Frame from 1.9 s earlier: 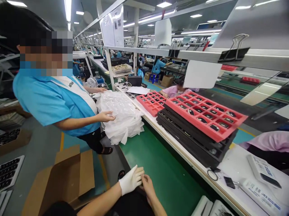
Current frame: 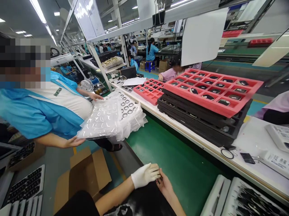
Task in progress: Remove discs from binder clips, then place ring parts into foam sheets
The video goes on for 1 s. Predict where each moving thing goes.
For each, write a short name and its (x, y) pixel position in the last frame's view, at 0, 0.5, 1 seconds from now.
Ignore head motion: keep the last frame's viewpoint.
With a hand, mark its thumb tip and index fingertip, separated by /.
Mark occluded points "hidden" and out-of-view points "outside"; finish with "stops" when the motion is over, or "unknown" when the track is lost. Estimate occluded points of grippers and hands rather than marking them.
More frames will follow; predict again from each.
left hand: (150, 163)/(157, 166) (146, 165)/(153, 168) (142, 171)/(150, 172)
right hand: (160, 168)/(160, 170) (154, 168)/(152, 167) (150, 171)/(149, 172)

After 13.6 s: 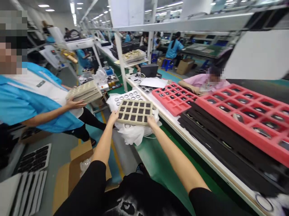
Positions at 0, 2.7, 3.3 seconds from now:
beige compartment tray: (135, 112) (207, 206) (172, 159)
beige compartment tray: (135, 118) (200, 206) (205, 205)
left hand: (118, 111)/(117, 111) (197, 196)/(189, 190) (165, 151)/(161, 149)
right hand: (148, 115)/(150, 112) outside outside/(198, 212)

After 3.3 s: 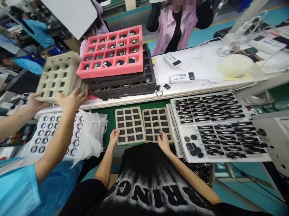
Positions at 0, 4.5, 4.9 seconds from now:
beige compartment tray: (130, 125) (129, 132) (129, 132)
beige compartment tray: (157, 124) (142, 124) (142, 124)

